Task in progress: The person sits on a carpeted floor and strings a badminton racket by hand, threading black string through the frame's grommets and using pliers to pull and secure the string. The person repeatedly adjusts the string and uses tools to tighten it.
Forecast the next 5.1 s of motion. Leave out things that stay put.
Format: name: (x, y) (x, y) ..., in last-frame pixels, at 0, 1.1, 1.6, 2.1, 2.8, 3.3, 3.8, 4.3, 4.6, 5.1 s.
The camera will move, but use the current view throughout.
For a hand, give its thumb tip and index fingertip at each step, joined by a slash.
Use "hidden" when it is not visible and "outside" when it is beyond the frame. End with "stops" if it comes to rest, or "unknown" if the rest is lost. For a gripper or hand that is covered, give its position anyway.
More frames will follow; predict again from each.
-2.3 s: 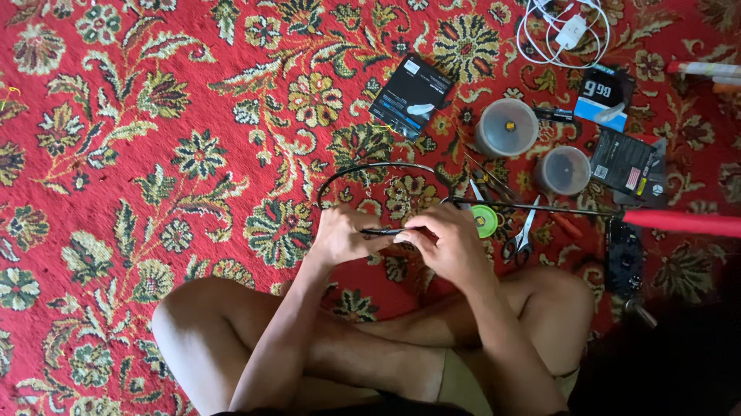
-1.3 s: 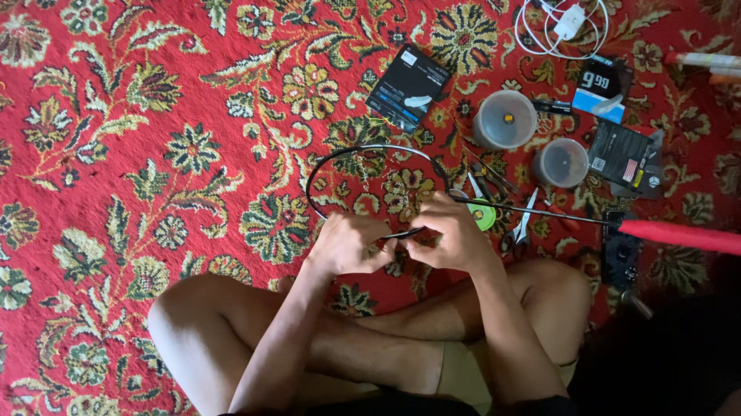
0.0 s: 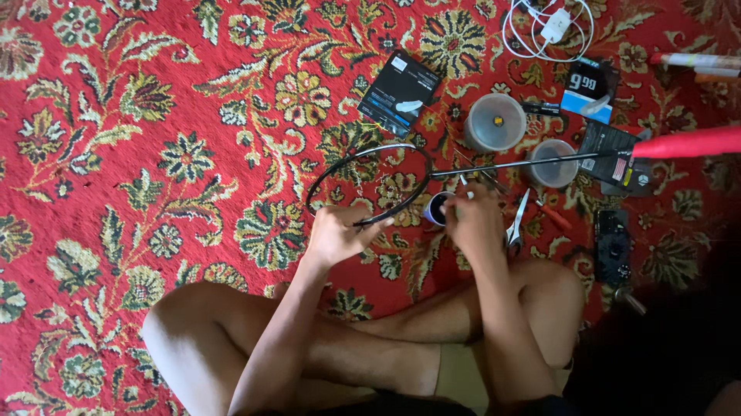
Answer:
black badminton racket with red grip: (486, 168) (484, 169) (480, 175) (482, 185) (492, 217) (489, 219) (490, 220) (473, 156) (448, 129) (463, 141)
left hand: (385, 225)/(367, 232) (385, 221)/(365, 233) (387, 227)/(369, 234) (392, 230)/(369, 239) (389, 246)/(369, 246) (387, 246)/(361, 250) (392, 243)/(360, 250) (385, 217)/(371, 231) (378, 206)/(384, 189) (377, 211)/(384, 196)
right hand: (445, 208)/(447, 202) (416, 223)/(413, 213) (397, 220)/(397, 221) (401, 223)/(403, 223) (397, 243)/(404, 234) (398, 241)/(406, 234) (397, 240)/(408, 236) (454, 195)/(453, 194) (441, 212)/(445, 207) (450, 198)/(447, 193)

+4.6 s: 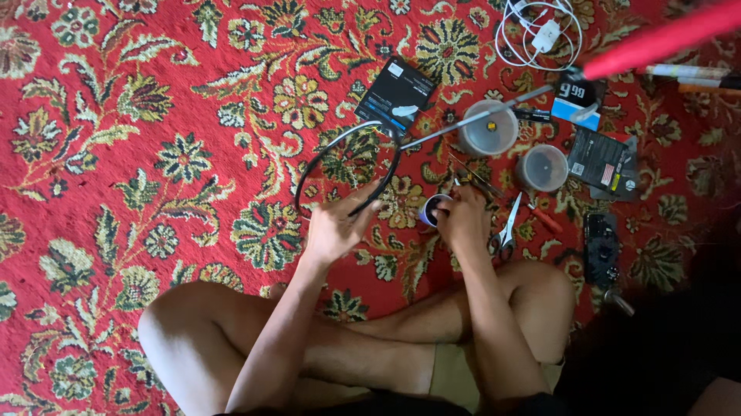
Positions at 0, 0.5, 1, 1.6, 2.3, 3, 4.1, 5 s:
black badminton racket with red grip: (446, 131) (460, 143) (475, 164) (476, 174) (485, 211) (487, 221) (477, 176) (466, 174)
left hand: (377, 205)/(383, 189) (376, 210)/(383, 195) (386, 218)/(393, 202) (387, 224)/(401, 206) (395, 242)/(406, 232) (392, 244)/(373, 248) (387, 224)/(390, 209) (381, 217)/(382, 199)
right hand: (437, 213)/(442, 209) (447, 199)/(444, 193) (413, 223)/(415, 215) (398, 222)/(416, 201) (406, 238)/(413, 222) (403, 241)/(407, 227) (436, 216)/(442, 210) (438, 211)/(440, 209)

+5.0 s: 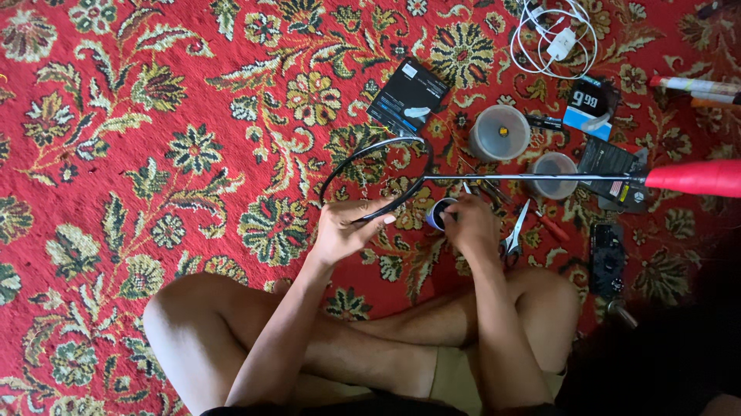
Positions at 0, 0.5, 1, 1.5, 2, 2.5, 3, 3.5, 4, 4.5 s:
black badminton racket with red grip: (479, 177) (480, 183) (480, 189) (485, 198) (490, 205) (491, 220) (492, 232) (491, 233) (490, 223) (471, 172)
left hand: (391, 216)/(394, 199) (392, 218)/(396, 202) (392, 221)/(396, 204) (395, 226)/(404, 212) (398, 229)/(410, 215) (401, 237)/(412, 225) (399, 242)/(379, 247) (401, 241)/(375, 248) (408, 240)/(377, 246) (394, 214)/(394, 195)
right hand: (445, 214)/(447, 212) (453, 213)/(456, 208) (452, 209)/(455, 210) (409, 228)/(409, 232) (410, 229)/(412, 234) (412, 235)/(418, 221) (406, 242)/(407, 228) (407, 245)/(409, 231) (444, 233)/(429, 230) (445, 216)/(452, 204)

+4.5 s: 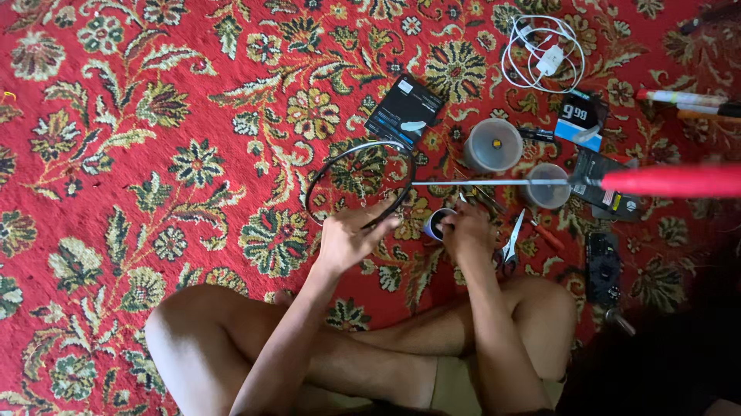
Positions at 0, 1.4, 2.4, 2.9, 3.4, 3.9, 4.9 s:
black badminton racket with red grip: (465, 183) (477, 217) (479, 241) (477, 248) (475, 248) (474, 245) (454, 205)
left hand: (393, 224)/(392, 206) (395, 237)/(412, 219) (396, 251)/(407, 239) (393, 252)/(377, 257) (395, 251)/(372, 259) (396, 251)/(373, 259) (386, 224)/(362, 241)
right hand: (443, 226)/(449, 215) (404, 237)/(422, 232) (399, 246)/(407, 230) (402, 251)/(408, 237) (399, 251)/(405, 238) (411, 249)/(402, 229) (445, 225)/(444, 227)

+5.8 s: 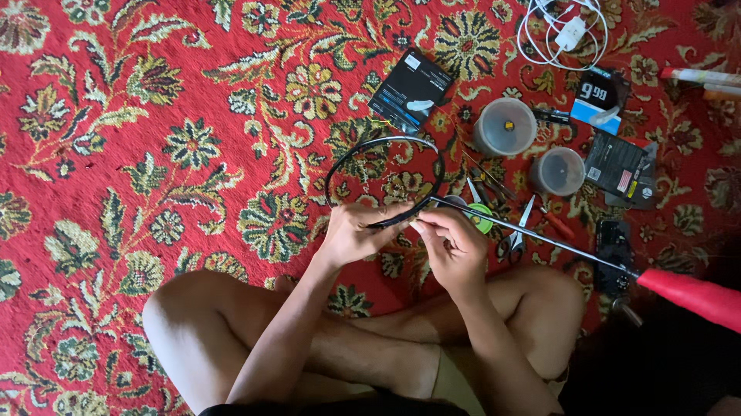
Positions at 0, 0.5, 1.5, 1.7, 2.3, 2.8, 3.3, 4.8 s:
black badminton racket with red grip: (480, 215) (481, 218) (484, 238) (486, 237) (484, 240) (483, 243) (484, 210) (552, 184)
left hand: (401, 223)/(410, 206) (399, 224)/(410, 203) (400, 237)/(417, 217) (402, 240)/(417, 222) (402, 241)/(381, 246) (406, 237)/(377, 248) (407, 230)/(387, 239) (347, 179)/(346, 156)
right hand: (420, 224)/(422, 216) (408, 224)/(413, 222) (407, 237)/(418, 211) (403, 234)/(417, 213) (413, 237)/(415, 217) (409, 239)/(411, 223) (435, 225)/(430, 219) (532, 181)/(526, 176)

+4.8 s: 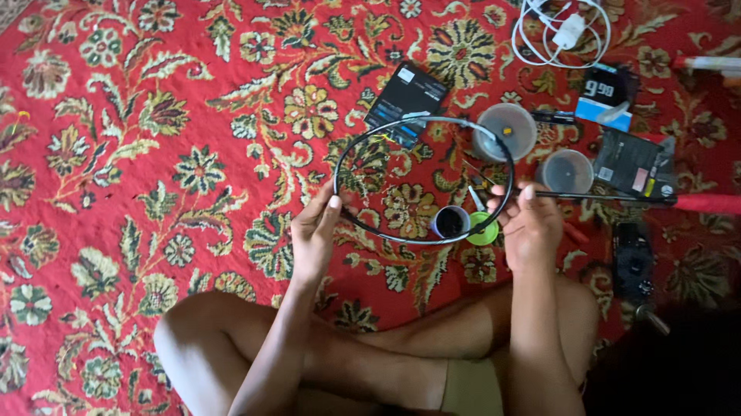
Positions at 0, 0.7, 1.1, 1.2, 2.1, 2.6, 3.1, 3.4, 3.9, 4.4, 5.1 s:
black badminton racket with red grip: (544, 194) (544, 187) (548, 158) (542, 147) (468, 136) (468, 137) (469, 136) (471, 137) (478, 137) (485, 139) (487, 119)
left hand: (336, 200)/(334, 178) (348, 210)/(337, 180) (385, 253)/(375, 229) (386, 251)/(373, 230) (393, 264)/(370, 260) (393, 263)/(369, 262) (397, 261)/(370, 262) (400, 261)/(369, 266) (393, 270)/(370, 265) (398, 269)/(369, 264) (362, 211)/(323, 161)
right hand: (528, 190)/(521, 185) (536, 180)/(526, 176) (524, 154)/(516, 156) (513, 148)/(507, 148) (402, 275)/(418, 246) (408, 261)/(423, 258) (405, 260)/(422, 258) (407, 261)/(424, 261) (413, 266)/(434, 265) (411, 268)/(434, 265) (463, 207)/(468, 198)

